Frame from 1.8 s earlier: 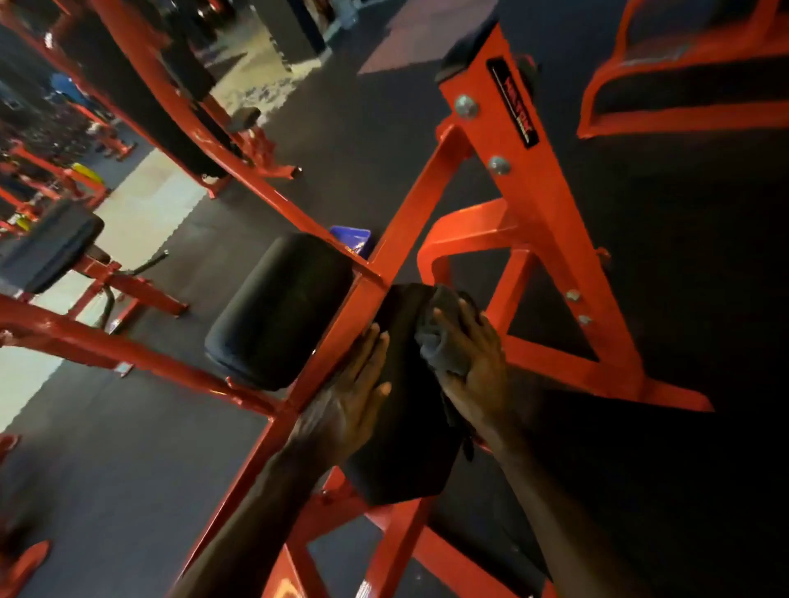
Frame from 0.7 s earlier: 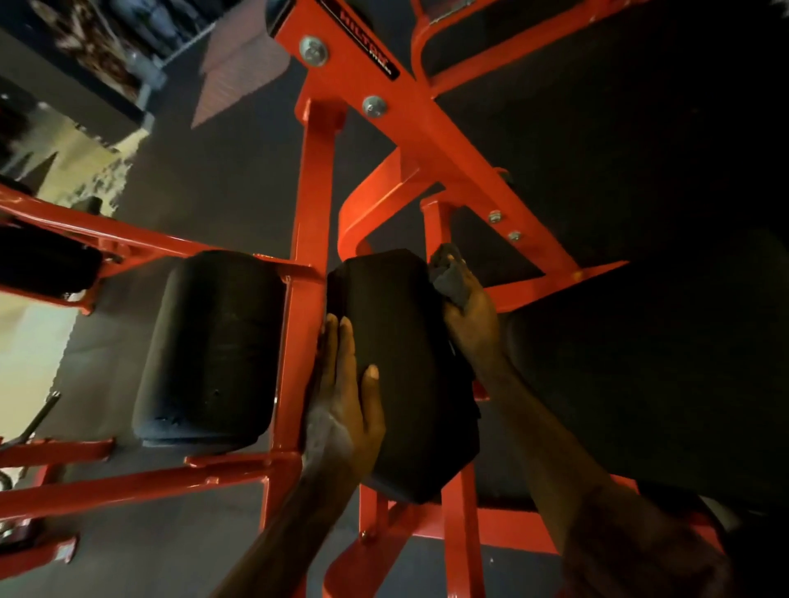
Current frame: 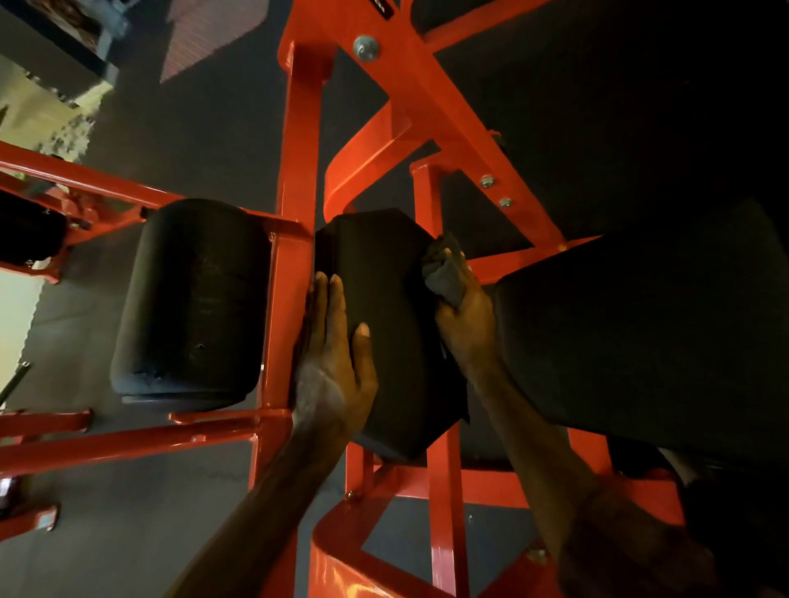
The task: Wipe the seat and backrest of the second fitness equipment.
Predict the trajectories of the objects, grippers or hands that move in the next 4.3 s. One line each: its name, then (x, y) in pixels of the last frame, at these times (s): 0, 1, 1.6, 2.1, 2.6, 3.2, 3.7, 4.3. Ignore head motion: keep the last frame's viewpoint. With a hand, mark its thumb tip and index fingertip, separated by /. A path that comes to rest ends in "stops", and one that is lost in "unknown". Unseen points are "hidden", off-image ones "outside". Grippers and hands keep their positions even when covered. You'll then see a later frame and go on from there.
dark grey cleaning cloth: (444, 274) (424, 345) (419, 384) (374, 423) (375, 346) (379, 333) (361, 300) (338, 232)
left hand: (359, 328)/(329, 284) (357, 327)/(329, 283) (360, 329)/(334, 282) (317, 382)/(322, 329) (320, 396)/(318, 347) (333, 393)/(321, 348) (332, 394)/(319, 344) (332, 391)/(319, 340)
right hand: (435, 313)/(436, 263) (424, 372)/(432, 306) (413, 420)/(424, 352) (360, 451)/(359, 383) (386, 374)/(374, 299) (378, 376)/(372, 300) (370, 338)/(354, 267) (339, 257)/(320, 204)

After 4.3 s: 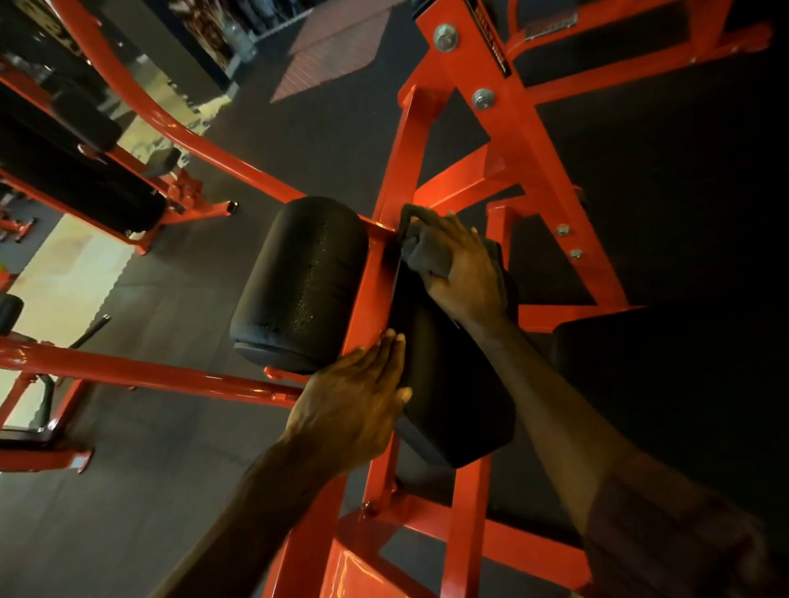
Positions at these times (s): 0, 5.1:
dark grey cleaning cloth: (428, 247) (247, 278)
left hand: (399, 383)/(394, 336) (273, 343)/(219, 315)
right hand: (424, 268)/(418, 220) (258, 325)/(219, 262)

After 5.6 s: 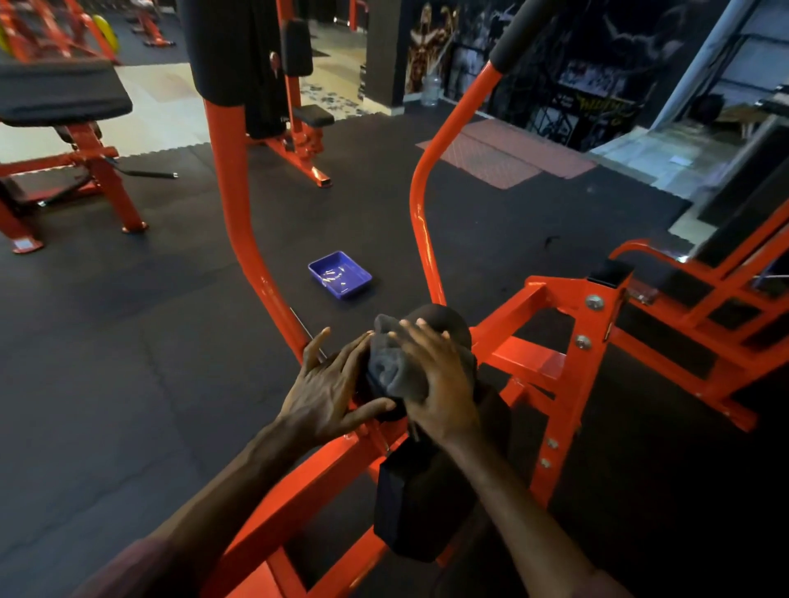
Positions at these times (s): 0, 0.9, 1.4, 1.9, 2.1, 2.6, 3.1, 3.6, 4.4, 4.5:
dark grey cleaning cloth: (417, 346) (417, 338) (444, 314) (416, 323) (393, 355) (419, 330) (439, 316) (428, 318) (436, 328) (433, 326)

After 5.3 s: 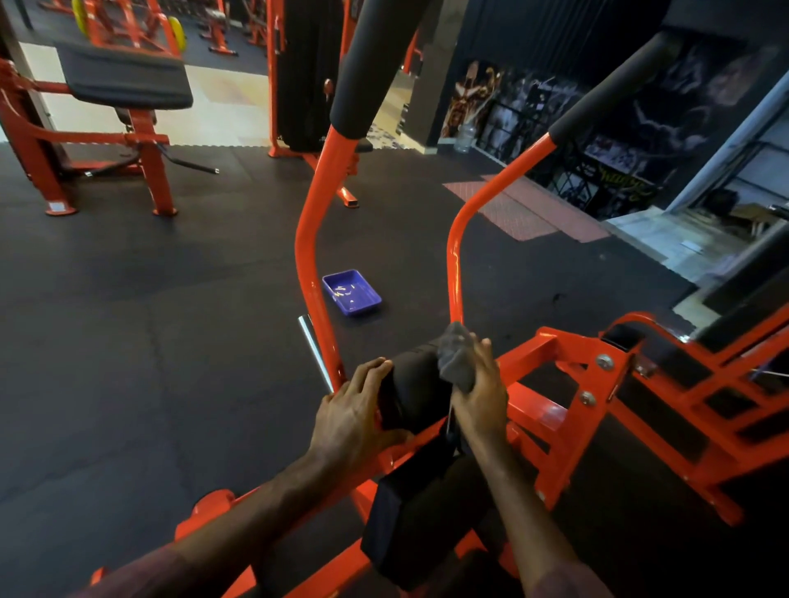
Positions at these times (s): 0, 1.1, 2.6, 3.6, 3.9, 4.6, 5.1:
dark grey cleaning cloth: (456, 359) (424, 372) (408, 387) (439, 350) (418, 356) (460, 336) (470, 330)
left hand: (414, 438)/(390, 363) (416, 431)/(381, 359) (409, 429)/(376, 361) (410, 433)/(393, 375) (411, 417)/(393, 369) (406, 443)/(394, 376) (405, 425)/(373, 365)
right hand: (465, 385)/(467, 336) (433, 398)/(432, 346) (431, 410)/(422, 355) (457, 375)/(449, 333) (434, 378)/(416, 334) (463, 366)/(455, 334) (463, 348)/(466, 331)

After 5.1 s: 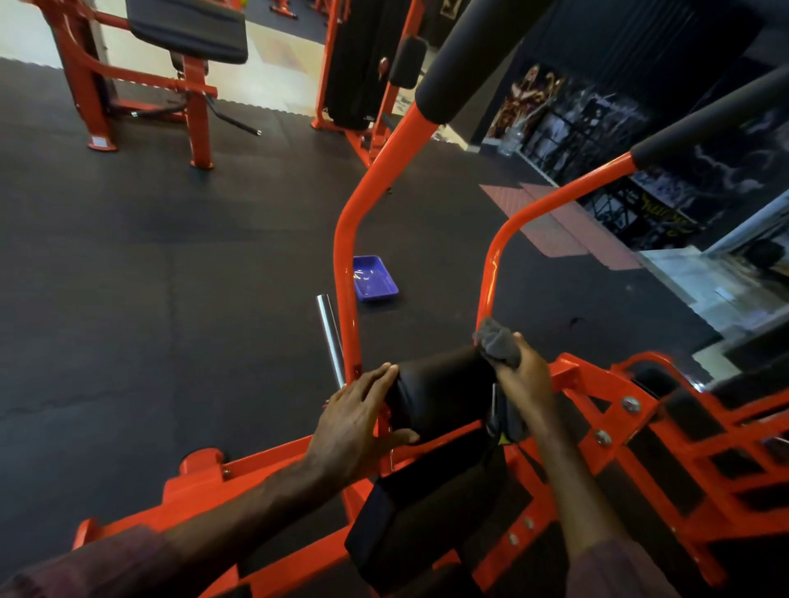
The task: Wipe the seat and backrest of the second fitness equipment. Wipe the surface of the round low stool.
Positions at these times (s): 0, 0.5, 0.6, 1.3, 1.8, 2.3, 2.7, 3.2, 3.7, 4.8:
dark grey cleaning cloth: (498, 346) (420, 384) (452, 380) (410, 377) (341, 380) outside outside outside outside outside
left hand: (416, 435)/(392, 365) (410, 443)/(405, 389) (407, 444)/(408, 388) (382, 460)/(407, 416) (216, 442)/(253, 401) outside unknown
right hand: (488, 364)/(493, 347) (418, 400)/(411, 370) (448, 384)/(445, 366) (405, 399)/(397, 364) (328, 398)/(327, 371) outside unknown

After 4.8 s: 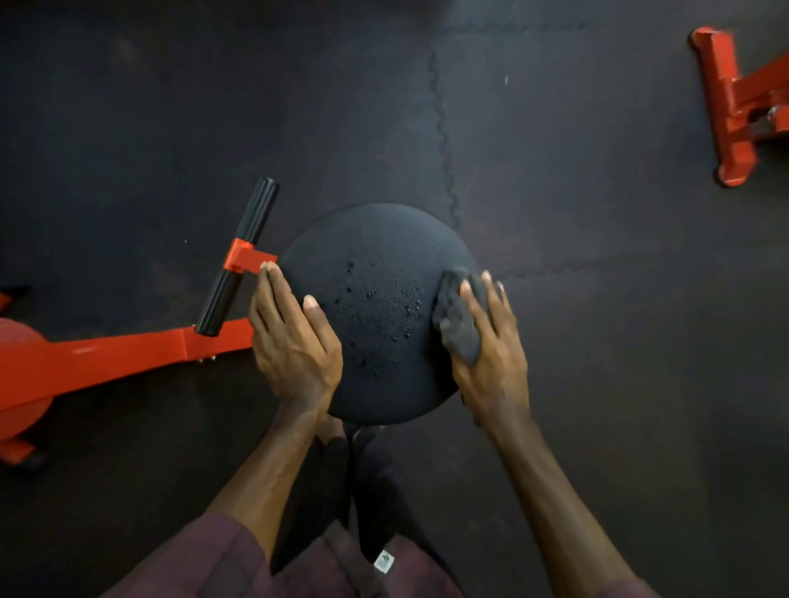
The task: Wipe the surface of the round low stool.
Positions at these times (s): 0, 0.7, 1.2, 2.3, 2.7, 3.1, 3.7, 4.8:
dark grey cleaning cloth: (457, 316) (456, 319) (450, 253) (454, 299) (452, 283) (447, 282) (444, 305) (444, 274)
left hand: (302, 300)/(266, 270) (319, 260)/(305, 217) (341, 243)/(342, 195) (270, 315)/(254, 293) (271, 280)/(265, 256) (291, 239)/(296, 218) (342, 205)/(353, 191) (276, 315)/(263, 290)
right hand: (450, 328)/(469, 279) (455, 325)/(462, 271) (453, 280)/(462, 225) (452, 307)/(461, 248) (449, 292)/(458, 237) (447, 292)/(453, 236) (449, 334)/(447, 281) (448, 303)/(451, 243)

